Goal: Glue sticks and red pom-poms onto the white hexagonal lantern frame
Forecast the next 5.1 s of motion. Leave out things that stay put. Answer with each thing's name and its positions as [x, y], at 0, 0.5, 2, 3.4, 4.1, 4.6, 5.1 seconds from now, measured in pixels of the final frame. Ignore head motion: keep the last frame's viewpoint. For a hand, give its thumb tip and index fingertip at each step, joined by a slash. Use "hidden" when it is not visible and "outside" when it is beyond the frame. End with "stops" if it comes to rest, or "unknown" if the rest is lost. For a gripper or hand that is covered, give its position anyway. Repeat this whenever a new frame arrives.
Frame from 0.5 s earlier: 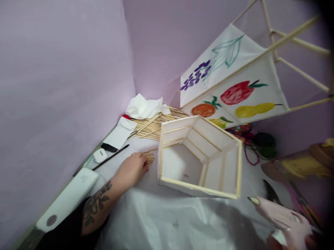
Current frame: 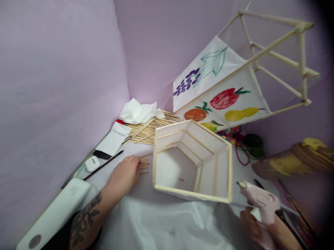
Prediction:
pink hot glue gun: [261, 199] [331, 215] [320, 193] outside outside outside outside
short wooden stick: hidden [129, 165] [164, 154] hidden hidden hidden hidden
left hand: [141, 165]/[142, 168] [132, 166]/[131, 164] [172, 158]/[160, 136] [186, 127]/[185, 130] [186, 129]/[185, 132] [184, 125]/[182, 127] [185, 125]/[183, 127]
right hand: [265, 213]/[247, 207] outside/[285, 214] [326, 221]/[265, 192] outside outside unknown

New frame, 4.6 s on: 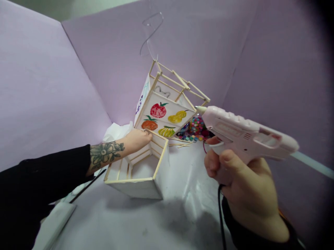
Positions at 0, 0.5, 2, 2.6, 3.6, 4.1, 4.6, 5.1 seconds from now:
pink hot glue gun: [244, 136] [248, 137] [211, 143] [184, 149] [171, 175] [171, 175] [173, 176] [170, 178]
short wooden stick: hidden hidden [92, 166] [105, 146] [123, 172] [124, 172] [122, 171] [120, 168]
left hand: [144, 137]/[146, 138] [144, 136]/[145, 138] [95, 161]/[91, 157] [106, 147]/[104, 137] [124, 173]/[113, 170] [124, 174]/[114, 171] [123, 171]/[111, 170] [120, 168]/[107, 168]
right hand: [220, 146]/[217, 139] [220, 147]/[219, 138] [196, 153]/[190, 150] [171, 155]/[173, 153] [150, 190]/[158, 187] [151, 189]/[159, 189] [152, 190]/[160, 190] [149, 191]/[158, 192]

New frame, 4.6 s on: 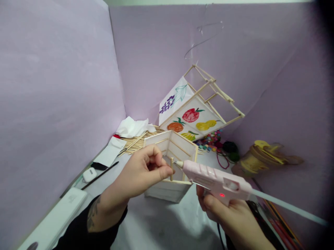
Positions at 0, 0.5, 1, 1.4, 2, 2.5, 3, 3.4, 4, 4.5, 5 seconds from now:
pink hot glue gun: [218, 183] [216, 184] [214, 185] [213, 186] [212, 186] [209, 186] [222, 186] [220, 186] [219, 184] [221, 185] [215, 191]
short wooden stick: [172, 169] [170, 165] [168, 162] [167, 160] [164, 157] [163, 156] [172, 171] [173, 174] [173, 175] [168, 166] [164, 158]
left hand: [175, 169]/[157, 165] [172, 165]/[154, 163] [171, 162]/[151, 161] [170, 159]/[148, 159] [167, 156]/[145, 156] [165, 155]/[143, 155] [174, 172]/[152, 169] [175, 174]/[152, 171] [176, 175]/[152, 172] [170, 166]/[148, 165] [165, 157]/[143, 159]
right hand: [200, 193]/[196, 194] [198, 194]/[194, 196] [195, 196]/[193, 198] [195, 198]/[192, 199] [195, 198]/[192, 200] [194, 199]/[190, 198] [206, 197]/[195, 196] [203, 198]/[195, 198] [201, 197]/[195, 197] [203, 197]/[195, 197] [194, 201]/[195, 204]

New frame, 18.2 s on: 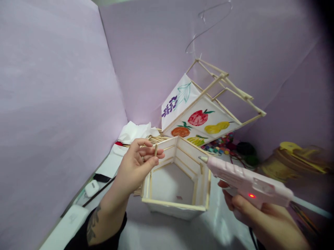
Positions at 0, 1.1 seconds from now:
pink hot glue gun: [248, 183] [254, 224]
short wooden stick: [156, 151] [177, 188]
left hand: [161, 158]/[153, 147] [177, 196]/[170, 180]
right hand: [229, 195]/[220, 182] [223, 241]/[209, 214]

